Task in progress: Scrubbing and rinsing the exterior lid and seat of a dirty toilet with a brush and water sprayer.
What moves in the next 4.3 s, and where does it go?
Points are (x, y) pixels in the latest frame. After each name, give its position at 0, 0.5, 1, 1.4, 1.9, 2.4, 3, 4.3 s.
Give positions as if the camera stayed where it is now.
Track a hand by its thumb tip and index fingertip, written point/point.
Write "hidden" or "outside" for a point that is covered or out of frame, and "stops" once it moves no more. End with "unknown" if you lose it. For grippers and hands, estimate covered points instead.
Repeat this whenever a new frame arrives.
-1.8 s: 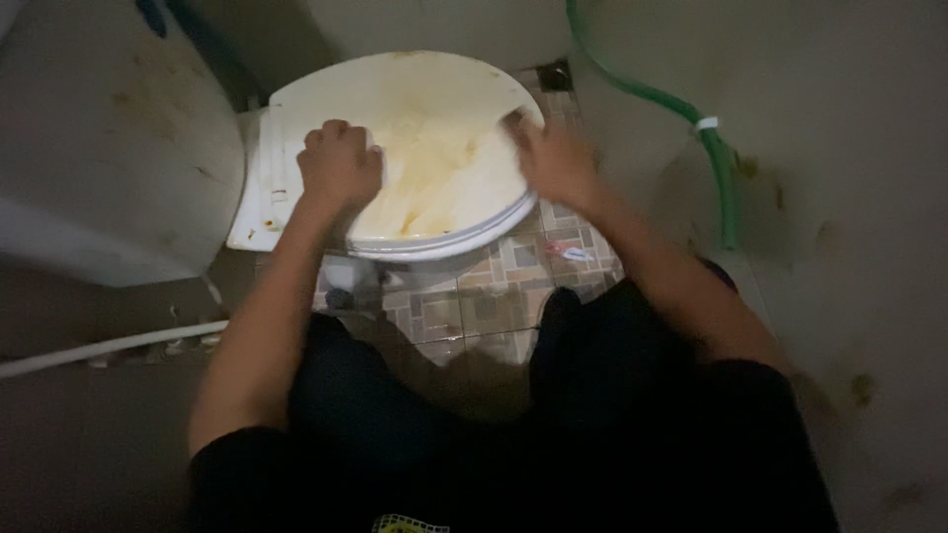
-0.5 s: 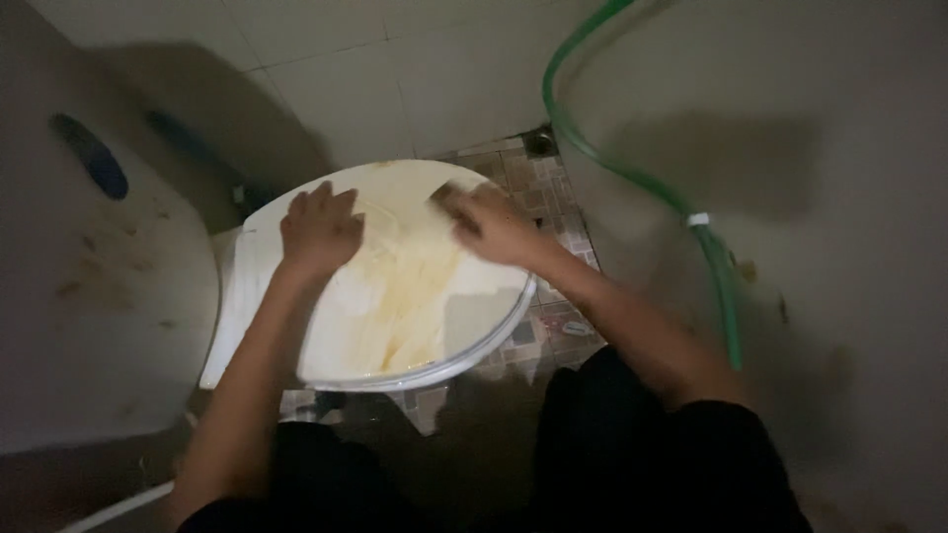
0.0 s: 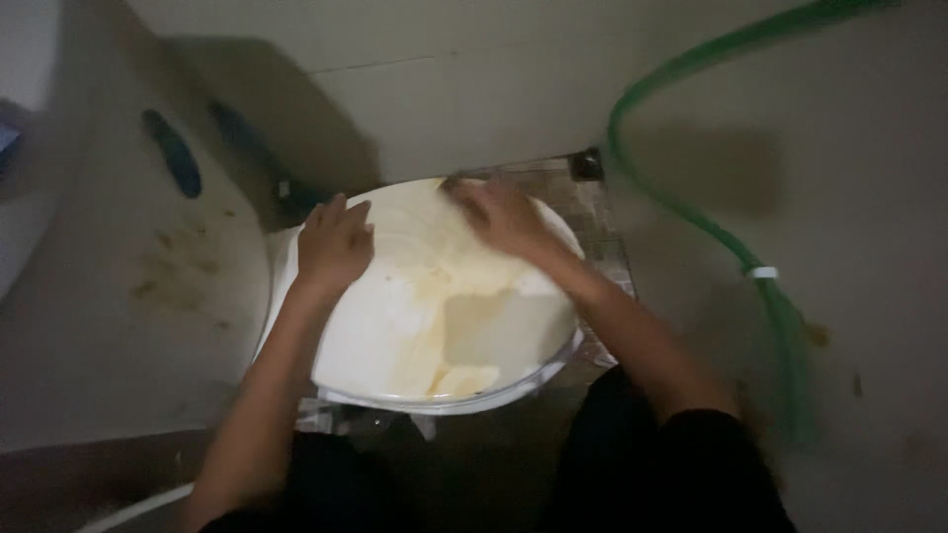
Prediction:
wooden scrub brush: (459, 194) (395, 185) (352, 207) (369, 220) (491, 222) (460, 285) (370, 259) (514, 329)
left hand: (368, 229)/(365, 203) (354, 224)/(322, 197) (303, 217)/(313, 207) (306, 228)/(316, 213) (343, 257)/(326, 227) (348, 261)/(327, 232) (334, 259)/(342, 254) (447, 299)/(446, 263)
right hand: (463, 218)/(456, 196) (392, 212)/(395, 193) (347, 218)/(352, 208) (376, 265)/(356, 249) (483, 253)/(469, 226) (476, 313)/(468, 282) (385, 298)/(365, 269) (535, 339)/(527, 312)

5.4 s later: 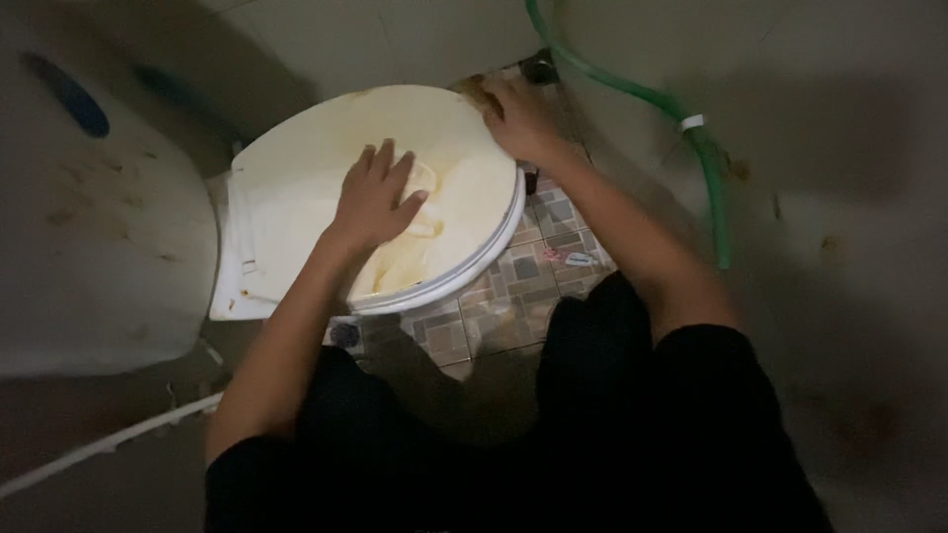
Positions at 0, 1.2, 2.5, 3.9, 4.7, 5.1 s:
wooden scrub brush: (480, 96) (398, 197) (267, 202) (229, 198) (281, 76) (331, 49)
left hand: (420, 197)/(408, 154) (333, 182)/(310, 144) (246, 175)/(265, 176) (238, 178)/(267, 171) (245, 164)/(213, 161) (288, 157)/(256, 142)
right hand: (477, 125)/(471, 99) (421, 198)/(411, 173) (314, 207)/(278, 202) (277, 191)/(253, 183) (295, 98)/(290, 80) (350, 71)/(345, 51)

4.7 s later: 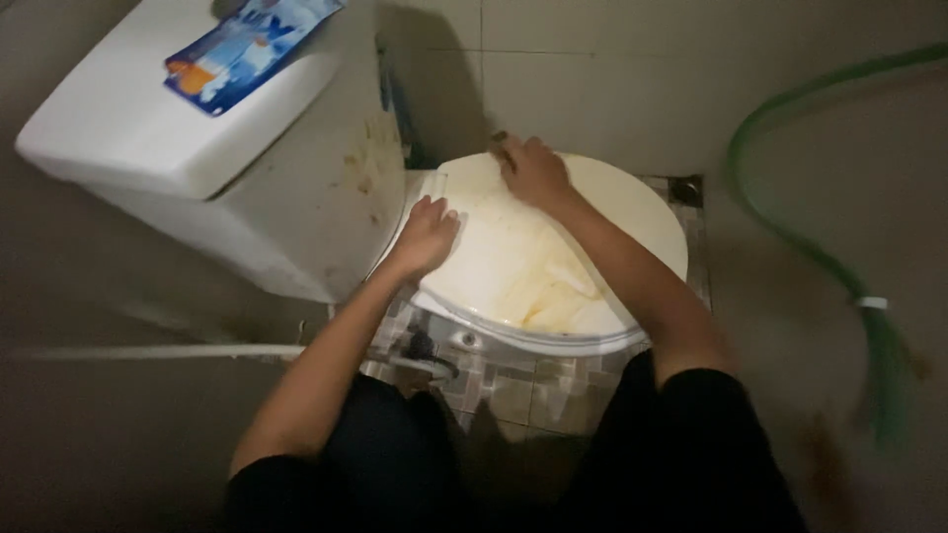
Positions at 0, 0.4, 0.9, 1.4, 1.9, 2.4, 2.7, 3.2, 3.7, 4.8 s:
wooden scrub brush: (502, 151) (548, 146) (459, 207) (471, 210) (471, 210) (471, 210) (471, 210) (471, 210) (488, 238) (538, 251)
blue detergent pouch: (249, 49) (249, 49) (249, 49) (281, 54) (472, 144) (550, 194) (571, 222) (598, 221) (604, 219) (569, 189)
left hand: (424, 199)/(402, 186) (462, 208)/(437, 184) (437, 196)/(439, 182) (454, 201)/(449, 181) (462, 192)/(453, 156) (534, 228)/(538, 234) (555, 239)/(546, 258) (513, 210)/(519, 220) (490, 257)/(488, 211) (519, 204)/(562, 233)
right hand: (492, 166)/(492, 150) (544, 163)/(545, 146) (467, 234)/(463, 208) (369, 47)/(334, 28) (510, 162)/(487, 139) (554, 218)/(551, 196) (570, 226)/(563, 217) (602, 218)/(611, 208) (613, 225)/(616, 208) (569, 196)/(569, 183)

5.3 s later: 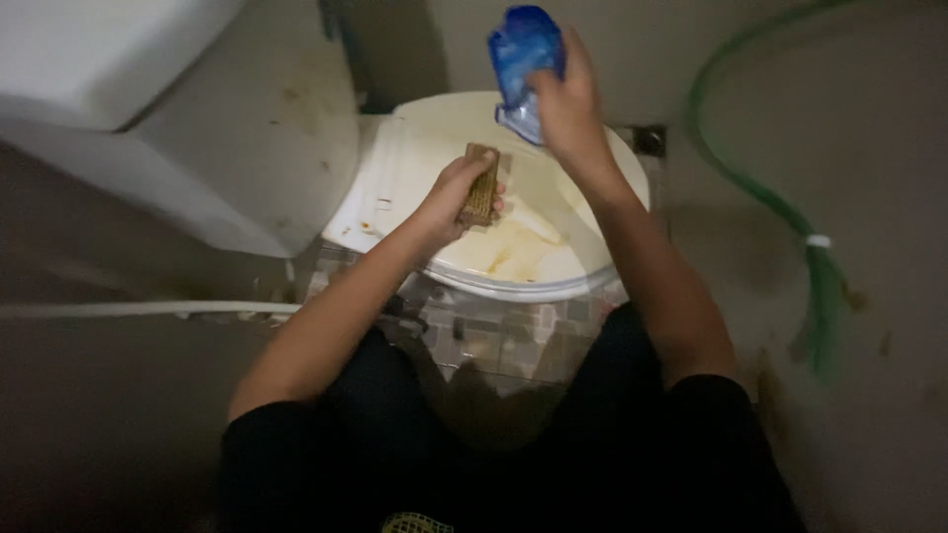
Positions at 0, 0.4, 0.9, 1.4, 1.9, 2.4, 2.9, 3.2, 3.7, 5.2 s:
wooden scrub brush: (478, 185) (442, 196) (383, 167) (263, 218) (265, 292) (406, 200) (518, 156) (524, 164) (527, 166) (282, 275)
blue detergent pouch: (527, 71) (181, 0) hidden hidden hidden hidden outside stops
white handheld water sprayer: hidden hidden hidden outside (243, 140) (583, 62) (593, 181) (593, 168) (584, 179) hidden
left hand: (489, 153)/(493, 161) (450, 148)/(465, 162) (396, 153)/(411, 160) (282, 213)/(331, 210) (318, 225)/(365, 236) (398, 151)/(441, 167) (489, 128)/(517, 135) (495, 135)/(524, 142) (499, 139)/(530, 147) (306, 233)/(291, 242)
right hand: (532, 66)/(553, 24) (227, 9)/(243, 7) outside outside (159, 44)/(185, 64) (607, 22)/(574, 87) (616, 177)/(596, 208) (621, 160)/(594, 204) (607, 166)/(589, 212) unknown

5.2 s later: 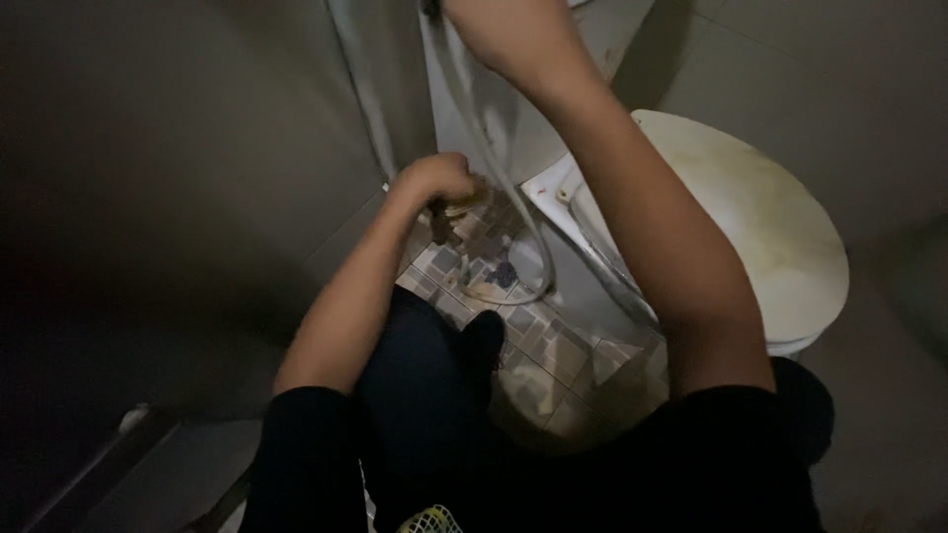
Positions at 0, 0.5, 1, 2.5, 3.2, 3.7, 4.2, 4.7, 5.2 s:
wooden scrub brush: (456, 209) (425, 230) (447, 247) (724, 247) (723, 211) (688, 197) (652, 166) (604, 186) (651, 190)
left hand: (471, 188)/(452, 189) (460, 236)/(439, 250) (470, 232)/(465, 254) (652, 231)/(661, 192) (628, 190)/(625, 154) (613, 193)/(614, 162) (587, 142)/(596, 145) (572, 132)/(592, 143) (600, 147)/(606, 148)

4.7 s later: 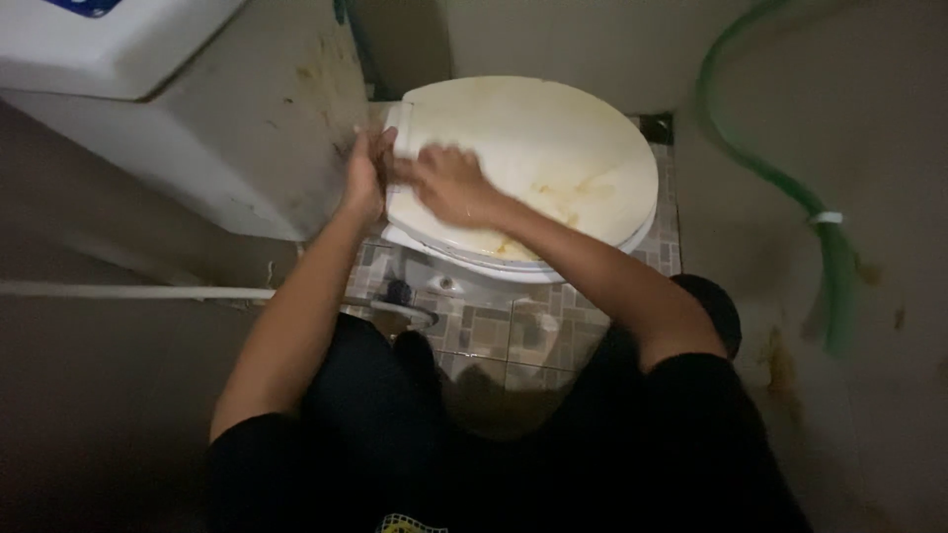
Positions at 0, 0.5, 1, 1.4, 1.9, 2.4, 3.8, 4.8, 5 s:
wooden scrub brush: (404, 169) (443, 153) (502, 186) (513, 225) (518, 201) (506, 265) (617, 184) (538, 136) (522, 138)
left hand: (356, 127)/(389, 125) (389, 129)/(402, 124) (438, 176)/(426, 143) (455, 185)/(446, 148) (467, 193)/(468, 165) (463, 202)/(474, 178) (515, 219)/(515, 180) (457, 163)/(445, 124) (455, 158)/(446, 121)
right hand: (423, 192)/(401, 159) (457, 174)/(426, 151) (520, 205)/(496, 182) (533, 228)/(520, 201) (527, 227)/(516, 195) (509, 288)/(495, 267) (615, 198)/(625, 177) (540, 154)/(540, 131) (523, 159)/(521, 136)

